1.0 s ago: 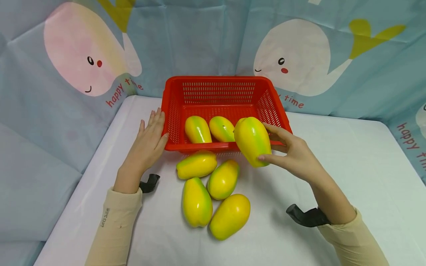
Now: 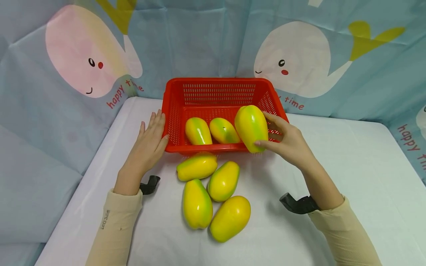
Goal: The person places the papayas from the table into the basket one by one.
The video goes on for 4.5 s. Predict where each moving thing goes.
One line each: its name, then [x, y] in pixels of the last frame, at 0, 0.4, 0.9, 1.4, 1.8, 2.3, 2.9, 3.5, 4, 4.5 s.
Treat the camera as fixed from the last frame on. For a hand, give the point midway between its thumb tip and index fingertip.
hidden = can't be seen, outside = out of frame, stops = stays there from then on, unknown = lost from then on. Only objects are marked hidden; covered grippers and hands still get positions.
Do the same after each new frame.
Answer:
yellow-green papaya: [252, 129] [251, 123] [251, 117] [252, 116] [249, 120] [246, 125] [246, 125] [246, 128] stops
right hand: [255, 127] [255, 122] [253, 116] [253, 115] [250, 118] [248, 123] [246, 122] [244, 125] [248, 122] [251, 122]

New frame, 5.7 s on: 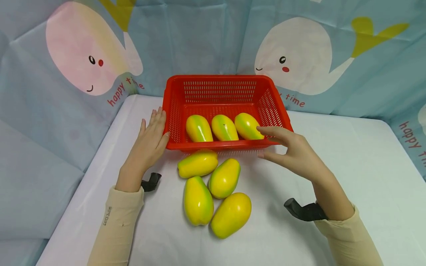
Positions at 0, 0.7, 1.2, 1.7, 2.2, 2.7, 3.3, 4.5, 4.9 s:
yellow-green papaya: [231, 215] [231, 215] [231, 215] [231, 215] [231, 214] [231, 211] [241, 189] [248, 155] [244, 139]
right hand: [255, 144] [250, 175] [241, 197] [237, 206] [236, 209] [235, 208] [248, 184] [258, 152] [255, 137]

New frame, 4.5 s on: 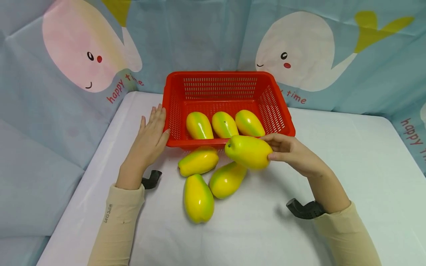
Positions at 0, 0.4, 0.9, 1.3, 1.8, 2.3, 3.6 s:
yellow-green papaya: [249, 152] [245, 137] [234, 118] [226, 107] [216, 97] [211, 90] hidden
right hand: [259, 150] [256, 135] [245, 117] [236, 105] [225, 95] [217, 86] unknown

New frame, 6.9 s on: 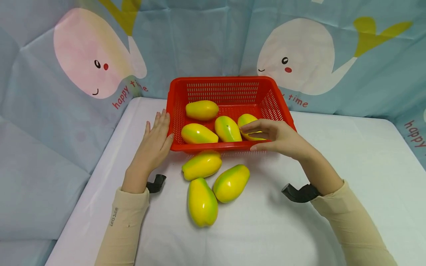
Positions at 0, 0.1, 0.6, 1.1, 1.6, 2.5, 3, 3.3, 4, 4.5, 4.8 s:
right hand: [243, 139] [244, 143] [247, 156] [244, 165] [242, 167] [236, 173] [234, 177] [232, 180] [230, 183] [231, 182] [234, 179]

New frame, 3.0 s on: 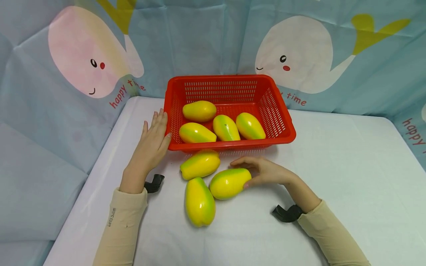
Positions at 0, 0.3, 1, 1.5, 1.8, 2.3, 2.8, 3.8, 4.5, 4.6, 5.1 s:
yellow-green papaya: [230, 183] [231, 183] [231, 183] [232, 182] [234, 179] [237, 176] [241, 173] [245, 164] [243, 154] [242, 152] [241, 138]
right hand: [233, 176] [230, 180] [229, 182] [230, 182] [232, 179] [236, 176] [239, 174] [244, 165] [242, 154] [242, 151] [241, 136]

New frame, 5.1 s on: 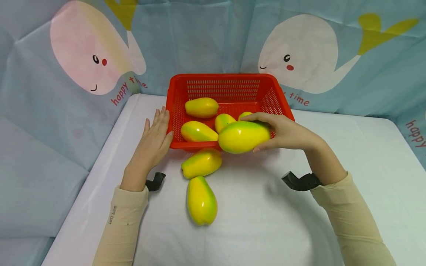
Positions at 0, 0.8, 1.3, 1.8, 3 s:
yellow-green papaya: [244, 137] [241, 115] [241, 104] [239, 96] hidden
right hand: [244, 136] [240, 113] [238, 103] [237, 94] unknown

